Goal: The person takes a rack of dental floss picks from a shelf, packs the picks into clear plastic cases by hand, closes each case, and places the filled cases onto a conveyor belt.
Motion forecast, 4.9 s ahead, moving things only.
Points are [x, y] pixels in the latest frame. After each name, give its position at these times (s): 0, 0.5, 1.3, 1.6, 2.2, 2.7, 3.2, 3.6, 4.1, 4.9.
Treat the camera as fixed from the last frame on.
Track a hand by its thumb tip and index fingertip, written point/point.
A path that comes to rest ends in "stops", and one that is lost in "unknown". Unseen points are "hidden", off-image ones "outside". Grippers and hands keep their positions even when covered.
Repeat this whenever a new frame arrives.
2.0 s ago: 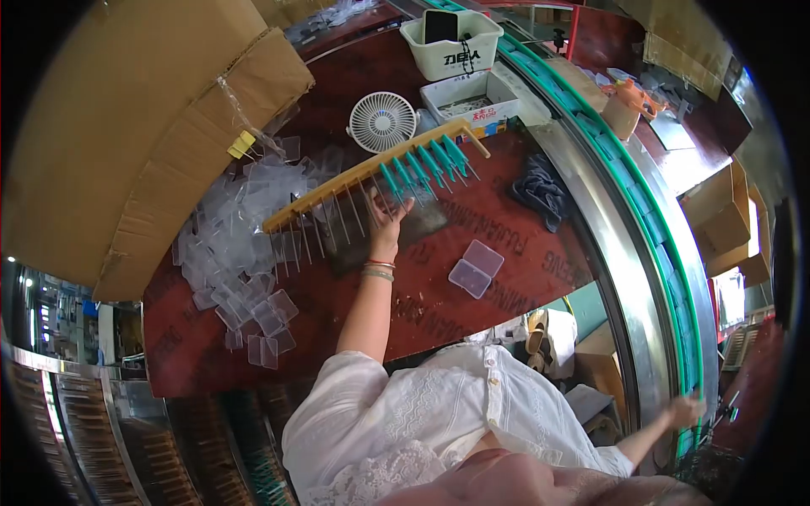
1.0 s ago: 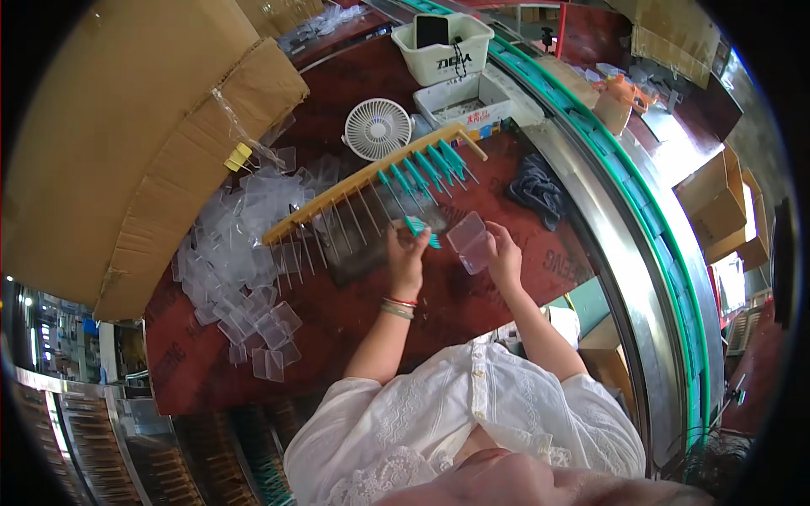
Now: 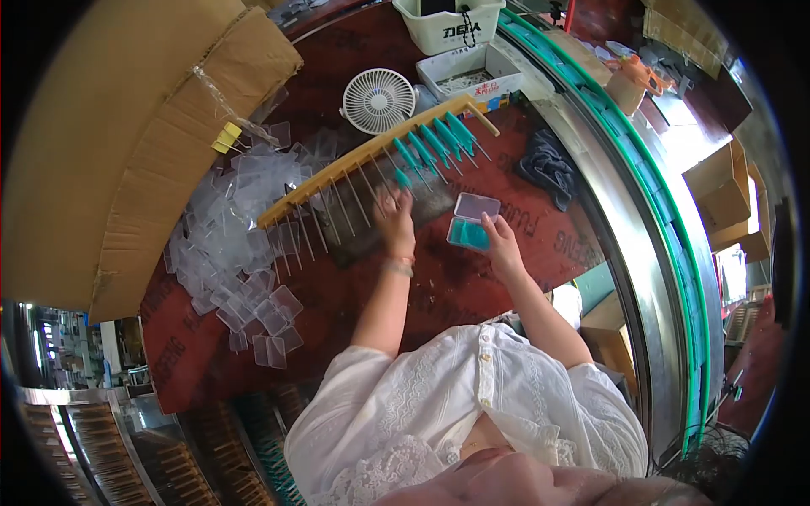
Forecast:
clear plastic case: [473, 221] [443, 244] [409, 259] [410, 259] [413, 262] [686, 294] [704, 372] [698, 326] hidden hidden
clear plastic case: hidden hidden hidden hidden hidden [288, 303] [340, 276] [401, 252] [459, 257] [458, 256]
clear plastic case: hidden hidden hidden hidden hidden hidden hidden [367, 285] [395, 266] [404, 261]
bunch of teal floss picks: [401, 178] [442, 257] hidden hidden hidden hidden hidden hidden hidden hidden
left hand: [410, 196]/[399, 184] [447, 244]/[427, 213] [421, 256]/[411, 244] [428, 261]/[411, 247] [420, 261]/[417, 252] [301, 297]/[278, 295] [359, 277]/[336, 267] [420, 263]/[393, 243] [447, 259]/[439, 236] [544, 246]/[535, 209]
right hand: [488, 216]/[480, 221] [454, 232]/[453, 230] [434, 259]/[421, 240] [439, 261]/[425, 241] [427, 268]/[435, 245] [676, 298]/[692, 287] [704, 375]/[711, 364] [694, 331]/[704, 318] [697, 319]/[705, 330] [568, 80]/[576, 71]

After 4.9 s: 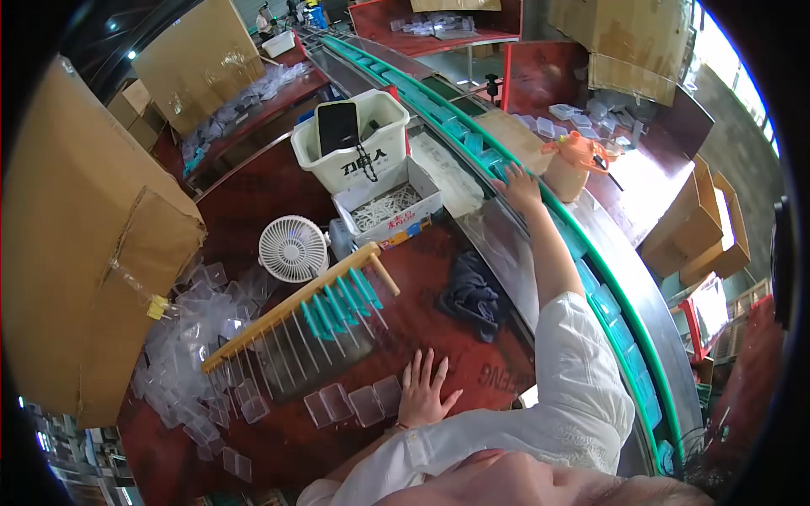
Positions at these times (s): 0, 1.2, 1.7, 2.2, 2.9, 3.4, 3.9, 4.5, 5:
clear plastic case: [377, 401] [377, 401] [377, 401] [377, 401] [377, 401] [377, 401] [369, 404] [408, 393] [366, 360]
bunch of teal floss picks: [311, 320] [311, 320] [311, 320] [311, 320] [311, 320] [311, 320] [311, 320] [313, 330] [336, 372]
right hand: [496, 183]/[507, 166] [492, 154]/[488, 148] [490, 160]/[503, 154] [469, 143]/[481, 136] [478, 140]/[477, 130] [447, 343]/[453, 327] [370, 406]/[377, 379] [414, 398]/[418, 370] [366, 349]/[370, 336]

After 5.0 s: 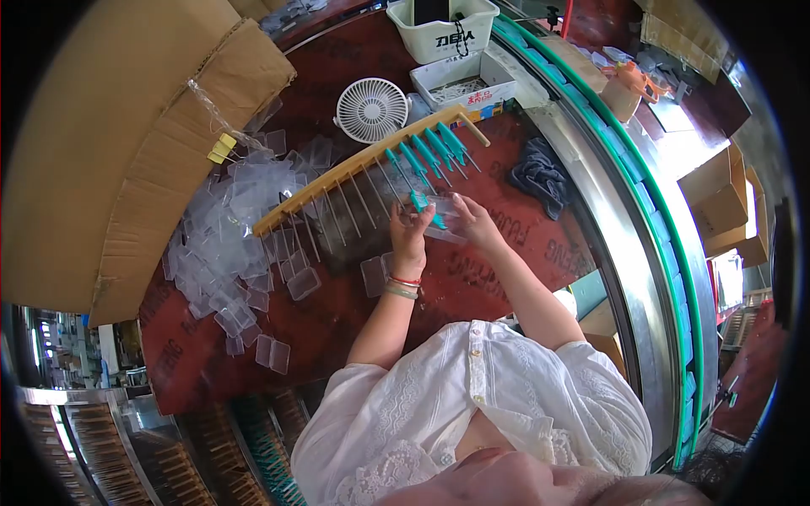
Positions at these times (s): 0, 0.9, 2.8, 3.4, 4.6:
clear plastic case: [443, 219] [471, 224] [680, 296] [695, 353] hidden
clear plastic case: [377, 275] [377, 275] [400, 265] [433, 272] [496, 277]
bunch of teal floss picks: [428, 211] [468, 238] hidden hidden hidden
left hand: [433, 208]/[417, 194] [394, 170]/[384, 159] [427, 272]/[408, 247] [454, 279]/[448, 254] [511, 295]/[508, 259]
right hand: [452, 199]/[450, 194] [479, 219]/[475, 216] [669, 301]/[681, 295] [685, 363]/[699, 348] [679, 277]/[685, 262]

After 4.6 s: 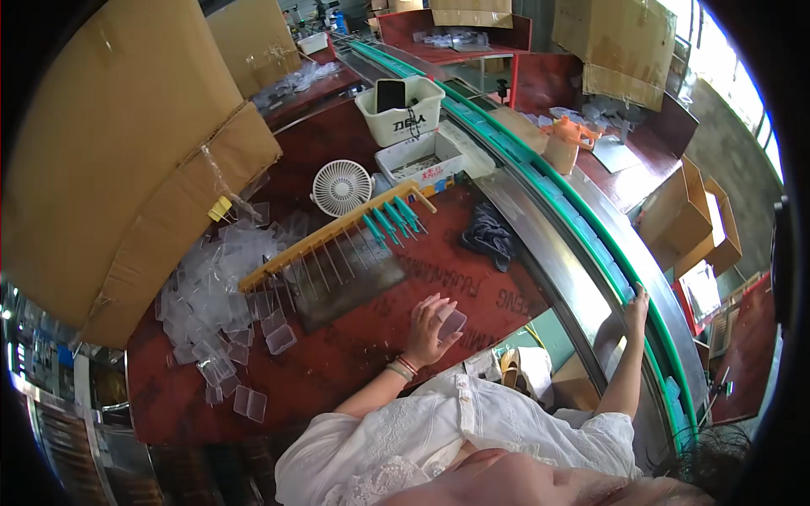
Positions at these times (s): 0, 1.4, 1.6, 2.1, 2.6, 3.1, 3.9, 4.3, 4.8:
clear plastic case: [447, 321] [426, 273] [433, 276] [432, 276] [425, 286] [424, 290] [431, 280] [532, 188] hidden
clear plastic case: [278, 333] [278, 333] [278, 333] [278, 333] [278, 333] [278, 333] [278, 333] [277, 326] [395, 323]
bunch of teal floss picks: [373, 228] [422, 280] [431, 288] hidden hidden hidden hidden hidden hidden
bunch of teal floss picks: hidden [368, 219] [368, 219] [432, 287] hidden hidden hidden hidden hidden
left hand: [461, 334]/[454, 303] [422, 280]/[405, 258] [380, 244]/[370, 233] [437, 293]/[432, 275] [425, 282]/[420, 268] [426, 288]/[427, 279] [415, 289]/[420, 274] [298, 317]/[280, 315] [411, 330]/[406, 319]
right hand: [635, 298]/[638, 283] [437, 270]/[430, 275] [441, 273]/[435, 275] [444, 269]/[438, 275] [428, 292]/[434, 279] [437, 291]/[439, 283] [435, 286]/[434, 262] [529, 198]/[542, 179] [504, 160]/[510, 147]

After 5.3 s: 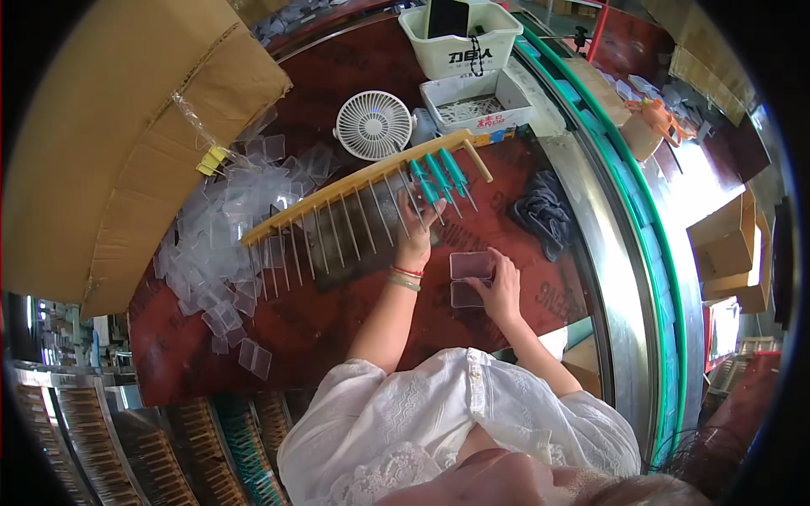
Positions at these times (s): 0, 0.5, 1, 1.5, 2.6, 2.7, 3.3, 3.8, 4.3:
clear plastic case: [471, 278] [481, 248] [485, 260] [486, 263] [418, 289] [425, 294] [665, 364] [659, 476] hidden
clear plastic case: hidden hidden hidden hidden hidden hidden [303, 277] [466, 317] [477, 316]
bunch of teal floss picks: [425, 187] [456, 249] [479, 272] hidden hidden hidden hidden hidden hidden
bunch of teal floss picks: hidden [417, 173] [417, 171] [465, 266] hidden hidden hidden hidden hidden
left hand: [446, 203]/[423, 185] [468, 253]/[451, 224] [424, 188]/[404, 169] [467, 265]/[459, 245] [423, 288]/[422, 275] [350, 267]/[356, 262] [322, 286]/[304, 271] [450, 317]/[460, 306] [437, 231]/[407, 208]
right hand: [471, 278]/[491, 250] [486, 242]/[484, 246] [493, 252]/[488, 258] [498, 250]/[490, 259] [428, 289]/[435, 278] [433, 301]/[438, 283] [653, 375]/[672, 365] [651, 482]/[662, 480] [656, 450]/[656, 451]

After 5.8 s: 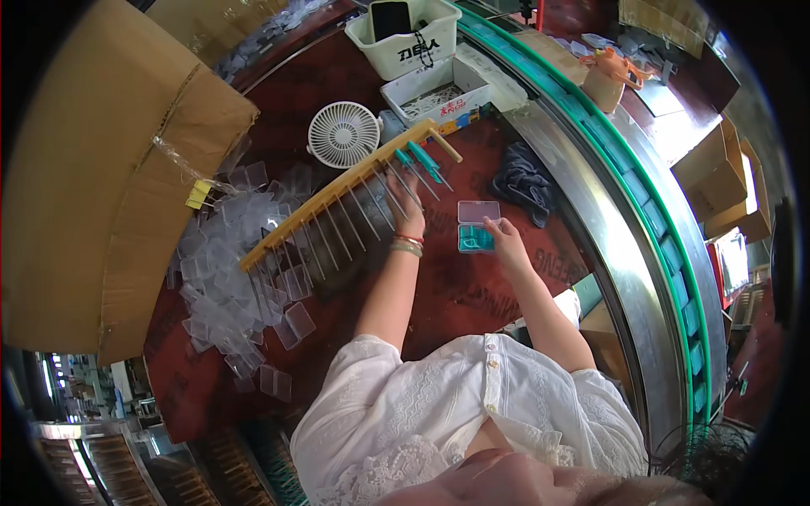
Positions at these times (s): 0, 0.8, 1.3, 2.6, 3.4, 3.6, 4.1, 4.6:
clear plastic case: [478, 226] [473, 240] [454, 242] hidden hidden hidden hidden hidden
clear plastic case: hidden hidden hidden [497, 268] [487, 236] [491, 232] [491, 229] [505, 238]
bunch of teal floss picks: [402, 158] [471, 250] hidden hidden hidden hidden hidden hidden
bunch of teal floss picks: [423, 157] [423, 157] [423, 157] [427, 161] [469, 220] [473, 225] [482, 231] [498, 245]
left hand: [417, 173]/[401, 159] [484, 260]/[483, 224] [462, 245]/[458, 234] [447, 179]/[422, 163] [480, 221]/[463, 197] [480, 229]/[469, 205] [489, 234]/[467, 196] [420, 164]/[421, 158]
right hand: [487, 218]/[484, 223] [489, 224]/[483, 229] [467, 247]/[469, 236] [546, 265]/[571, 239] [501, 221]/[488, 226] [507, 222]/[493, 224] [509, 219]/[495, 223] [518, 229]/[509, 231]

